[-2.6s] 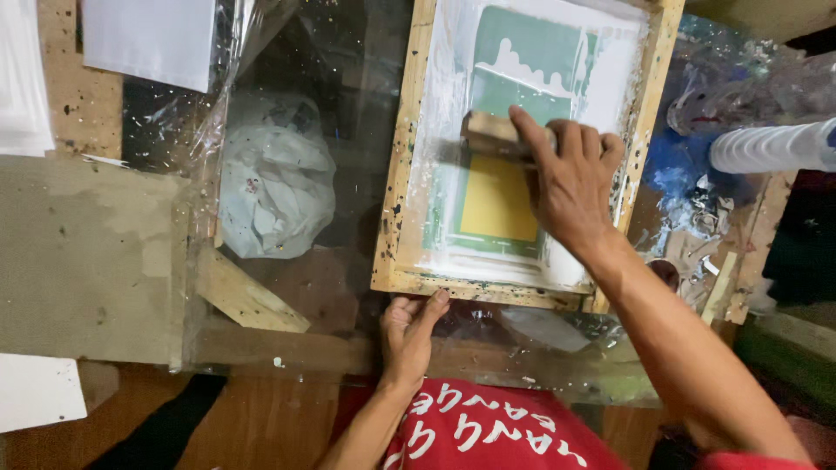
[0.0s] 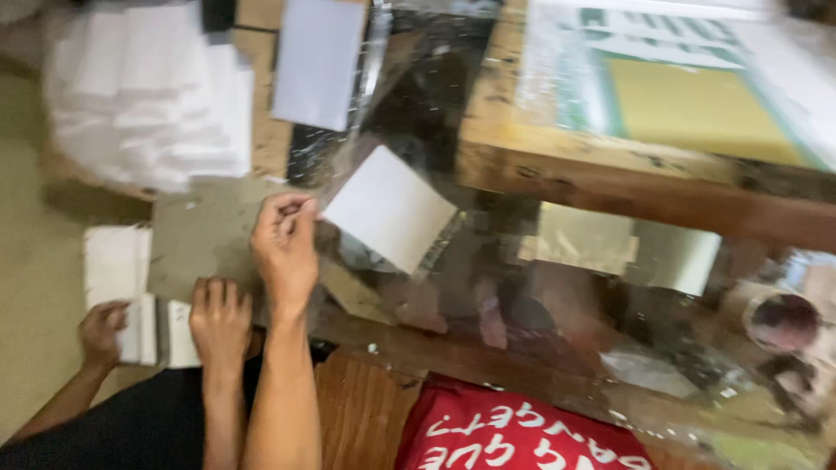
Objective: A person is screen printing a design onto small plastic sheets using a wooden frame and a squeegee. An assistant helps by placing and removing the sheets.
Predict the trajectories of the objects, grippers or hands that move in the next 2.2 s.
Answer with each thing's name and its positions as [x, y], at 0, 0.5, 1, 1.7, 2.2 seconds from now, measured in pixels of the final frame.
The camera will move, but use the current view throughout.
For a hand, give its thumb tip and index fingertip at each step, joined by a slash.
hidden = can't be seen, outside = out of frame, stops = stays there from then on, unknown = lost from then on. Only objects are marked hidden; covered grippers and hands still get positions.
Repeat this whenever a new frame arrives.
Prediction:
wooden squeegee: hidden [727, 248] [608, 111] [579, 290] [603, 125]
wooden screen printing frame: hidden [657, 145] [618, 167] [616, 165] [612, 160]
clear plastic sheet with white print: [388, 209] [326, 233] [326, 233] hidden hidden
left hand: [290, 241]/[289, 234] [249, 286]/[248, 285] [536, 352]/[509, 342] [533, 349]/[499, 344] [533, 349]/[500, 343]

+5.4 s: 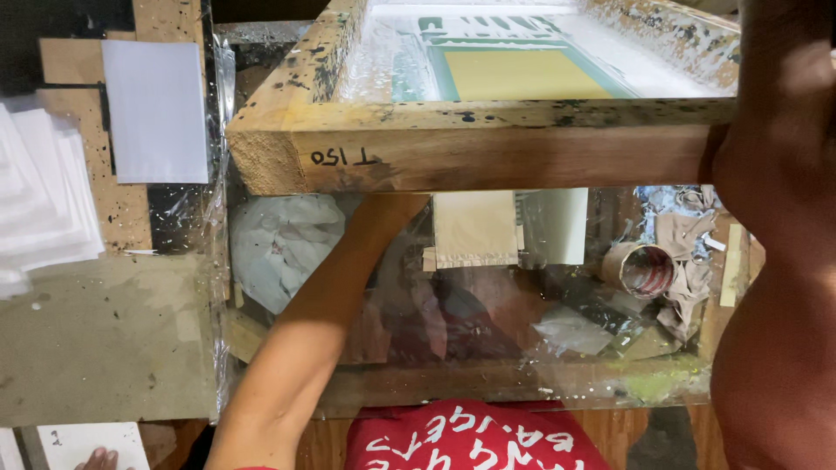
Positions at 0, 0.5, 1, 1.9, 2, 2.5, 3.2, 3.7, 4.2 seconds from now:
wooden squeegee: hidden hidden [633, 204] [451, 112] [460, 156] [469, 299] [456, 170] [458, 257] [452, 121]
wooden screen printing frame: hidden hidden [525, 139] [483, 161] stops
clear plastic sheet with white print: [473, 222] [365, 255] [219, 297] hidden hidden hidden hidden hidden hidden
left hand: [440, 167]/[443, 164] [274, 239]/[278, 235] [106, 387]/[110, 373] [451, 357]/[430, 347] [448, 357]/[425, 355] [450, 355]/[431, 340] [434, 337]/[431, 333] [433, 331]/[430, 333] [434, 330]/[428, 339]

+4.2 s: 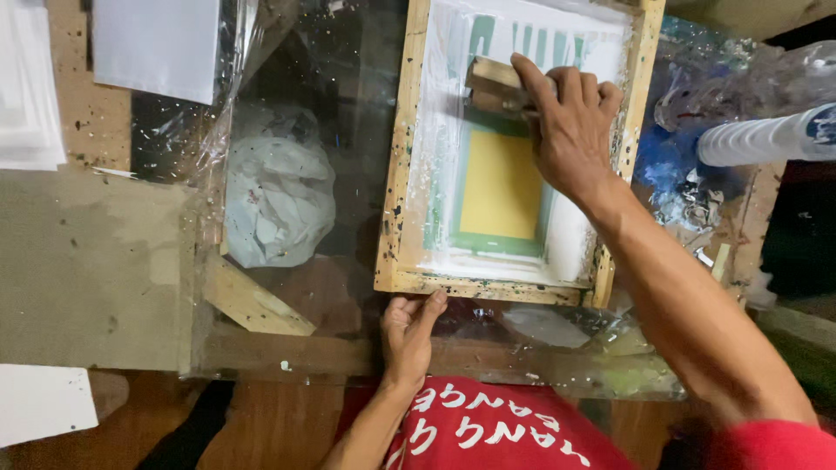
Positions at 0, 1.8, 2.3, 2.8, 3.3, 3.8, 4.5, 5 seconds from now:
wooden squeegee: [506, 85] hidden hidden [617, 236] [526, 15] [499, 195] [500, 180] [495, 209]
wooden screen printing frame: [517, 137] hidden hidden [570, 127] [521, 141] [520, 137] [524, 143] [516, 143]
clear plastic sheet with white print: hidden [500, 190] [266, 220] [188, 268] [188, 268] hidden hidden hidden
left hand: [441, 303]/[431, 311] [479, 122]/[487, 134] [156, 220]/[160, 216] [456, 345]/[420, 314] [447, 324]/[414, 317] [446, 330]/[413, 329] [452, 329]/[423, 319] [438, 306]/[419, 312]

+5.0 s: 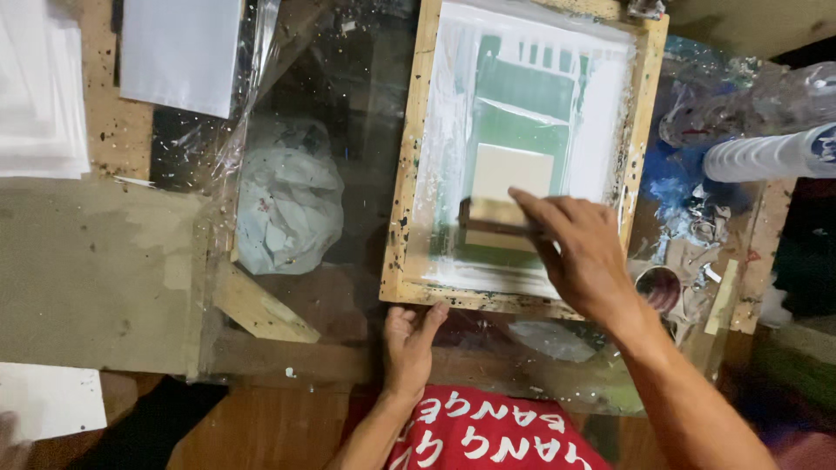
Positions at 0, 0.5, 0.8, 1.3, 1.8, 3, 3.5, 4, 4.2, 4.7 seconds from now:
wooden squeegee: [500, 219] [490, 227] [498, 166] [492, 243] [503, 156] hidden hidden hidden outside [619, 252]
wooden screen printing frame: [522, 154] [519, 157] [519, 159] [518, 157] [520, 159] hidden hidden [648, 45] [651, 64] [596, 129]
clear plastic sheet with white print: hidden hidden hidden hidden hidden [505, 194] [505, 201] [521, 202] [422, 211] [280, 281]
left hand: [444, 314]/[424, 320] [444, 312]/[433, 307] [444, 312]/[431, 311] [444, 310]/[435, 304] [453, 306]/[438, 315] [467, 139]/[465, 142] [482, 130]/[484, 139] [488, 158]/[487, 151] [365, 187]/[367, 176] [418, 348]/[377, 314]
right hand: [533, 234]/[520, 196] [524, 251]/[507, 214] [530, 187]/[517, 148] [522, 259]/[507, 221] [530, 188]/[518, 141] unknown

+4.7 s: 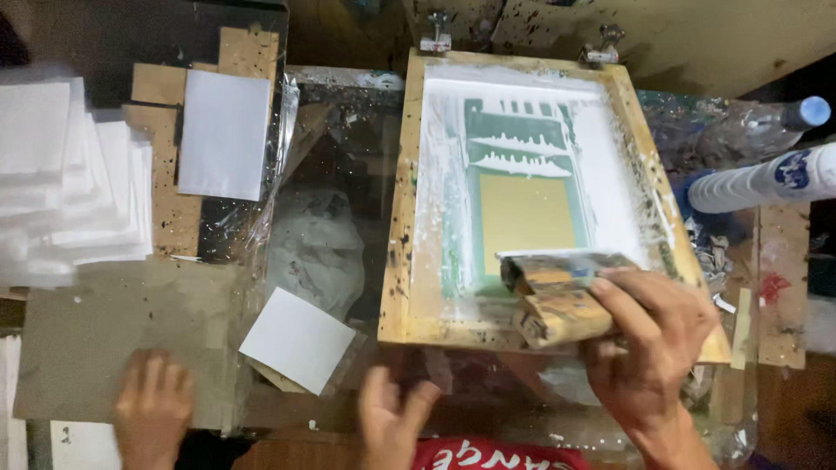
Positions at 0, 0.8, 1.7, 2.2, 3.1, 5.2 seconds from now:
wooden squeegee: [568, 295] [486, 143] [489, 244] [487, 267] [486, 173] hidden
wooden screen printing frame: [533, 196] [507, 208] [510, 210] [510, 209] [507, 210] [598, 143]
left hand: [423, 397]/[387, 367] [459, 382]/[438, 348] [463, 383]/[439, 374] [449, 363]/[444, 359] [450, 358]/[446, 355] [388, 237]/[392, 229]
right hand: [593, 321]/[602, 289] [525, 160]/[502, 141] [527, 252]/[506, 225] [522, 277]/[503, 244] [516, 200]/[497, 156] [785, 129]/[832, 123]

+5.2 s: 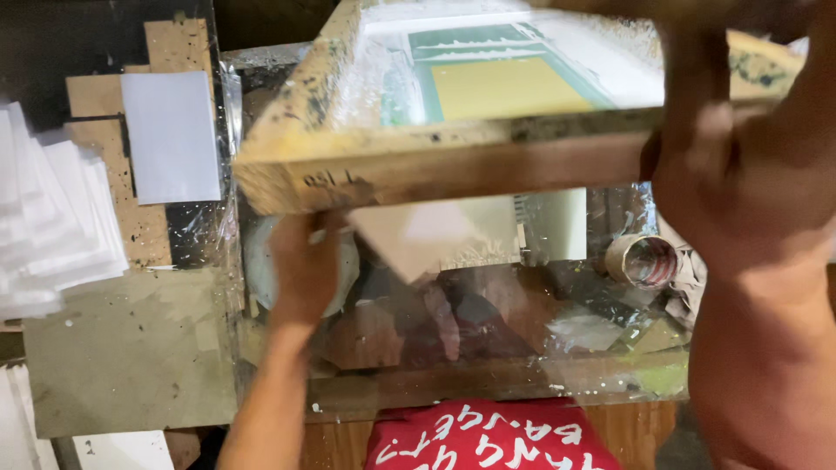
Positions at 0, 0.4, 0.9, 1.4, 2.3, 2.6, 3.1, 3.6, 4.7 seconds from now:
wooden squeegee: hidden [556, 224] [470, 298] [444, 118] [466, 279] [477, 183] [408, 54] [465, 264] [455, 258]
wooden screen printing frame: [509, 81] [468, 142] [472, 169] [472, 169] [471, 168] [473, 172] [474, 177] [468, 168] [468, 166]
clear plastic sheet with white print: [411, 235] [243, 292] [243, 292] [243, 292] hidden hidden hidden hidden hidden
left hand: [339, 219]/[340, 211] [236, 339]/[189, 340] [437, 366]/[423, 343] [438, 357]/[423, 341] [439, 351]/[412, 359] [436, 342]/[411, 356] [437, 340]/[423, 336] [432, 343]/[420, 334] [429, 330]/[421, 335]
right hand: [706, 25]/[755, 7] [595, 272]/[620, 212] [498, 314]/[486, 277] [487, 132]/[459, 99] [509, 283]/[486, 257] [515, 206]/[498, 174] [438, 77]/[426, 50] [499, 266]/[479, 248] [495, 268]/[461, 240]

